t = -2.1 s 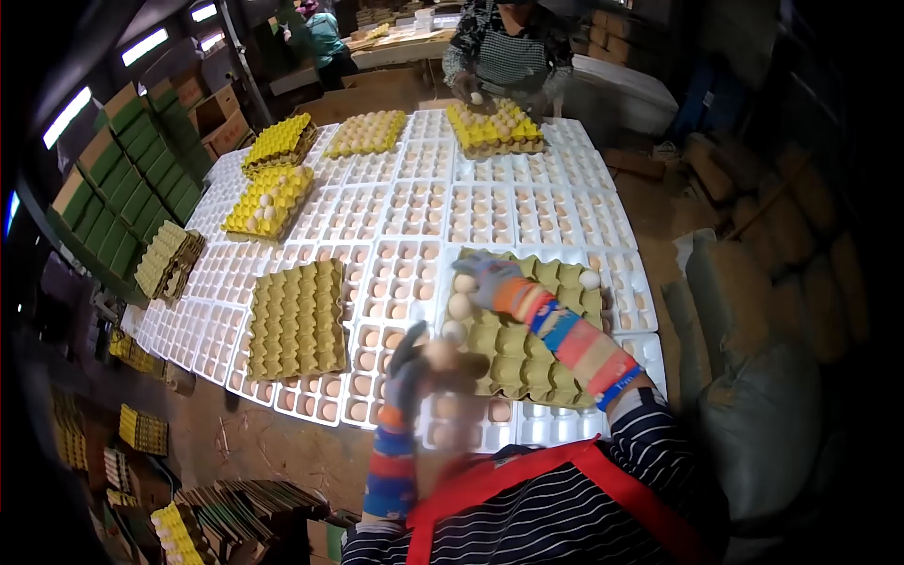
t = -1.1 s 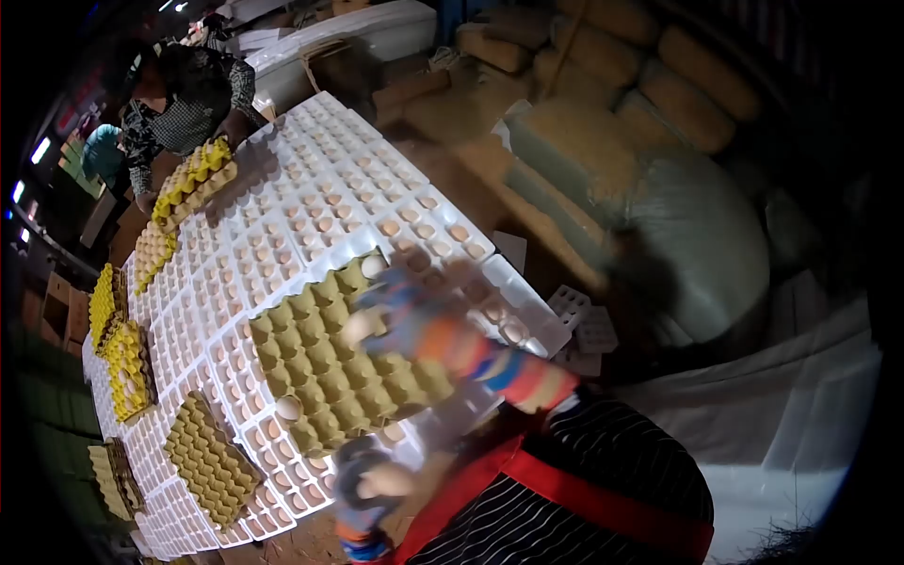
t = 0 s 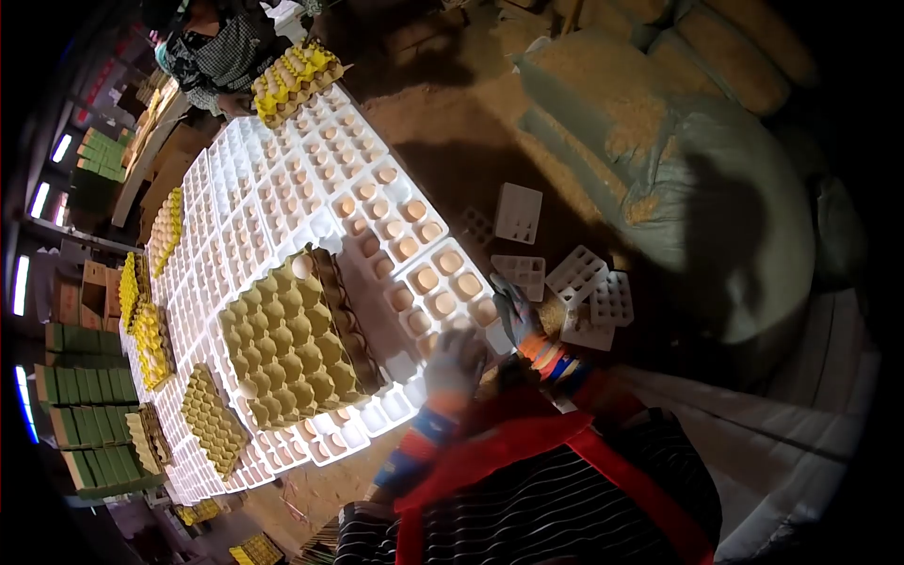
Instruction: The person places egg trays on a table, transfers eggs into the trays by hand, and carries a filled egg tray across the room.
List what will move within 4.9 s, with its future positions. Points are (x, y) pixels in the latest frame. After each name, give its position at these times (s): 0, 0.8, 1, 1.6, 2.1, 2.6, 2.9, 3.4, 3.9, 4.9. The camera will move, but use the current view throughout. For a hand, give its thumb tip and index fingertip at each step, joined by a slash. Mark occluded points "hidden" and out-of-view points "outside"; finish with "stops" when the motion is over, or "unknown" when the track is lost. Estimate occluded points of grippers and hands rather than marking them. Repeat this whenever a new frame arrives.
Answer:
olive pulp egg tray: (294, 343) (294, 343) (294, 343) (294, 343) (300, 340) (254, 354) (227, 381) (240, 431) (205, 439) (183, 446)
white egg: (302, 266) (302, 266) (302, 266) (302, 266) (302, 266) (290, 262) (232, 298) (210, 386) (170, 371) (192, 409)
left hand: (486, 351)/(479, 328) (256, 392)/(244, 383) (249, 392)/(232, 378) (239, 404)/(226, 398) (239, 381)/(235, 366) (221, 377)/(225, 355) (208, 416)/(207, 395) (207, 462)/(197, 453) (189, 477)/(185, 469) (199, 464)/(187, 454)
right hand: (504, 293)/(498, 275) (261, 401)/(247, 379) (248, 404)/(236, 383) (439, 373)/(444, 362) (414, 283)/(422, 263) (413, 284)/(423, 260) (334, 322)/(344, 292) (220, 391)/(216, 367) (166, 378)/(163, 364) (195, 414)/(189, 404)

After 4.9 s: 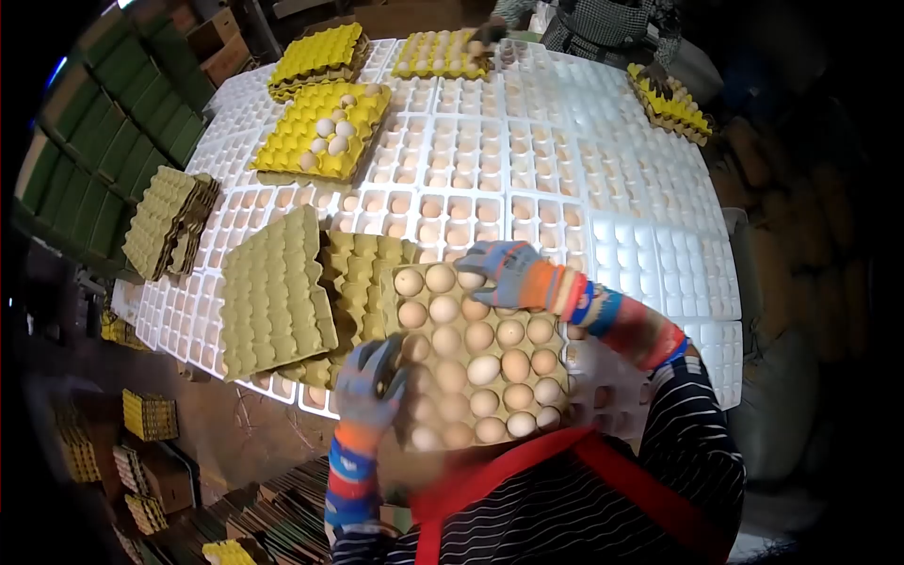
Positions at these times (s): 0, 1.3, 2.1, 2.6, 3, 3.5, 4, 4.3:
white egg: (470, 278) (501, 273) stops
handful of tan eggs: hidden (576, 276) (649, 263) hidden hidden hidden hidden hidden
handful of tan eggs: hidden hidden hidden hidden hidden hidden (545, 331) (548, 366)
left hand: (404, 373)/(396, 341) (443, 348)/(450, 311) (494, 301)/(487, 273) (585, 298)/(575, 280) (622, 292)/(616, 283) (636, 333)/(642, 304) (524, 384)/(521, 351) (504, 334)/(493, 317)
right hand: (473, 290)/(459, 264) (564, 266)/(552, 240) (643, 276)/(651, 253) (620, 234)/(612, 225) (600, 222)/(595, 214) (602, 263)/(605, 241) (561, 335)/(551, 312) (548, 374)/(542, 352)

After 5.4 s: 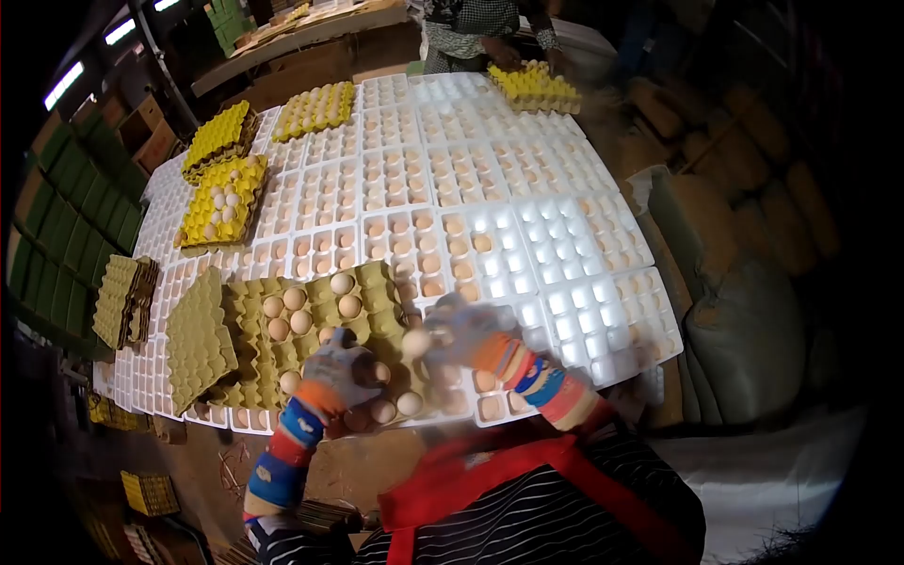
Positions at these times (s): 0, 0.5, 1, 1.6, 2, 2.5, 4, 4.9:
handful of tan eggs: (418, 343) (505, 265) hidden hidden hidden hidden hidden hidden
left hand: (383, 387)/(373, 360) (476, 327)/(466, 307) (498, 318)/(490, 310) (499, 344)/(487, 324) (411, 422)/(405, 394) (337, 423)/(336, 410) (487, 399)/(471, 369) (539, 275)/(536, 260)
right hand: (434, 348)/(436, 319) (497, 272)/(496, 251) (489, 257)/(481, 245) (470, 224)/(469, 214) (444, 335)/(433, 322) (348, 311)/(345, 293) (478, 335)/(476, 320) (575, 316)/(570, 306)

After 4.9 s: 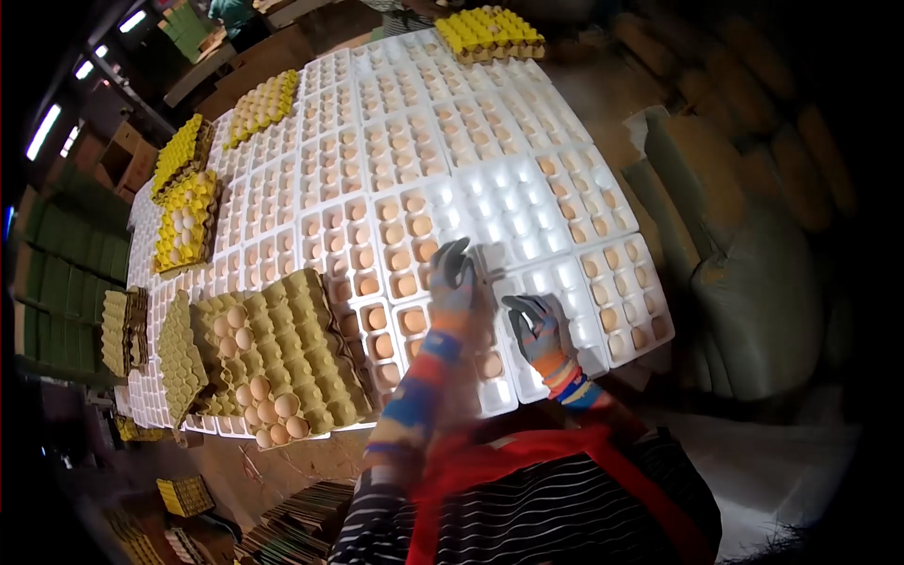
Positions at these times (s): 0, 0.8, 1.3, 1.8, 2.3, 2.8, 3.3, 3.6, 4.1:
large tan egg: hidden hidden hidden (269, 402) (271, 391) (273, 380) stops
handful of tan eggs: hidden (270, 446) (265, 443) (260, 440) (233, 443) (256, 448) (261, 445) (345, 410) hidden
handful of tan eggs: hidden hidden hidden hidden hidden (236, 341) (237, 333) (357, 260) (477, 180)
left hand: (473, 266)/(468, 247) (263, 450)/(254, 438) (278, 446)/(262, 432) (271, 444)/(249, 437) (227, 449)/(234, 438) (235, 448)/(249, 425) (249, 449)/(255, 424) (339, 414)/(340, 389) (455, 224)/(448, 201)
right hand: (519, 313)/(511, 301) (285, 415)/(275, 397) (270, 410)/(269, 396) (254, 415)/(249, 395) (262, 403)/(247, 383) (224, 337)/(220, 321) (244, 345)/(236, 329) (351, 283)/(364, 244) (478, 189)/(473, 169)

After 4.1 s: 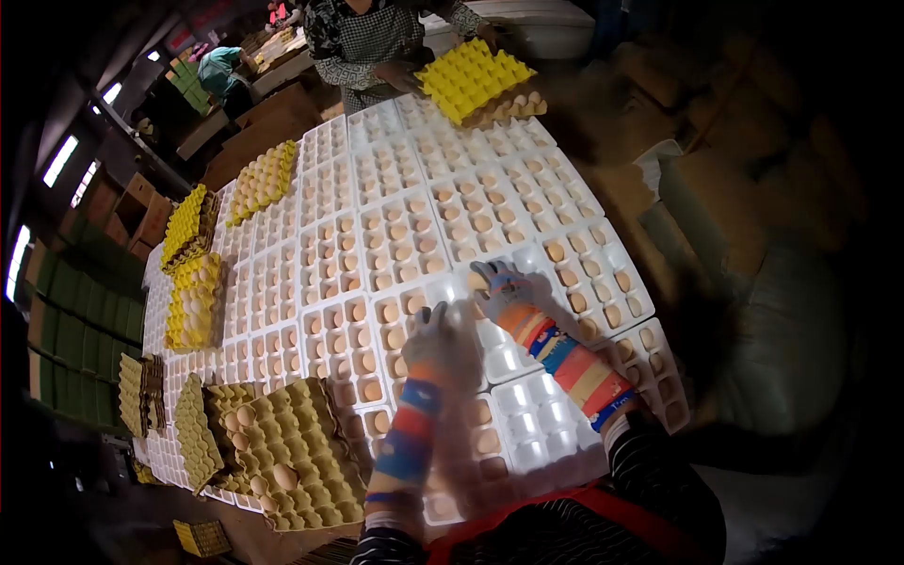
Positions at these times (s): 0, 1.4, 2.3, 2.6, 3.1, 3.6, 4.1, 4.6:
large tan egg: (285, 477) (285, 477) (285, 477) (285, 477) (285, 477) (285, 477) (221, 401) (186, 342)
handful of tan eggs: hidden (241, 398) (230, 415) (332, 377) hidden hidden hidden hidden
left hand: (456, 335)/(448, 310) (234, 512)/(238, 503) (244, 458)/(231, 438) (237, 447)/(224, 433) (491, 353)/(485, 322) (561, 285)/(555, 271) (312, 464)/(281, 446) (191, 340)/(185, 340)
right hand: (480, 293)/(475, 268) (220, 399)/(229, 396) (233, 422)/(229, 401) (325, 371)/(326, 353) (527, 250)/(534, 250) (579, 290)/(583, 279) (418, 400)/(409, 388) (306, 436)/(294, 428)

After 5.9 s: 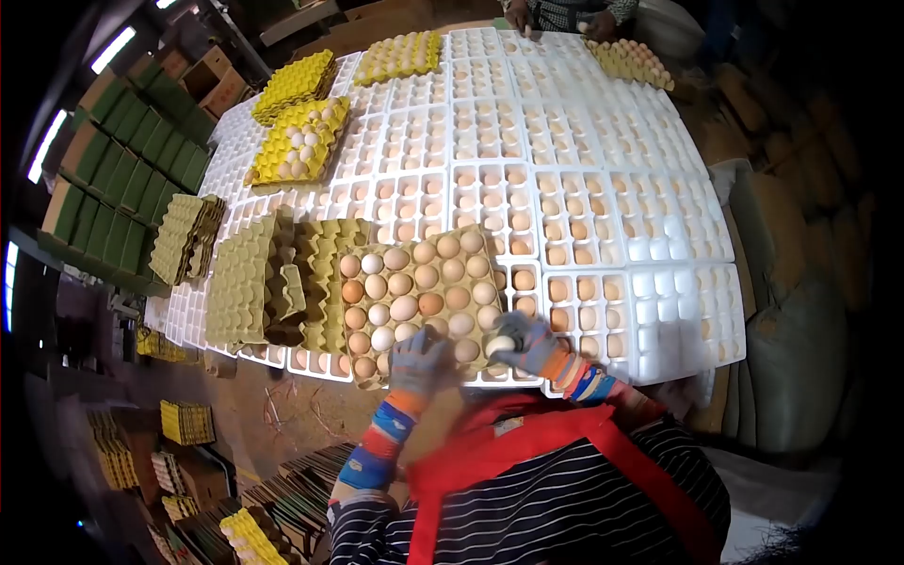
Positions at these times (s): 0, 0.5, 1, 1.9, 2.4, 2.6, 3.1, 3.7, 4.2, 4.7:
handful of tan eggs: (500, 347) (493, 316) (483, 292) (675, 247) (660, 222) (660, 241) hidden hidden hidden hidden
handful of tan eggs: hidden hidden (422, 317) (578, 303) (645, 294) hidden hidden hidden hidden hidden
left hand: (448, 368)/(447, 339) (431, 351)/(430, 353) (435, 327)/(437, 308) (448, 311)/(438, 286) (648, 306)/(643, 279) (652, 280)/(650, 260) (540, 317)/(528, 291) (409, 374)/(399, 353) (436, 346)/(433, 316) (416, 310)/(420, 291)
right hand: (499, 347)/(500, 325) (492, 327)/(491, 294) (481, 310)/(482, 283) (679, 236)/(681, 224) (669, 219)/(662, 206) (664, 234)/(659, 218) (622, 257)/(618, 244) (477, 250)/(478, 247) (459, 250)/(451, 229) (465, 254)/(476, 228)

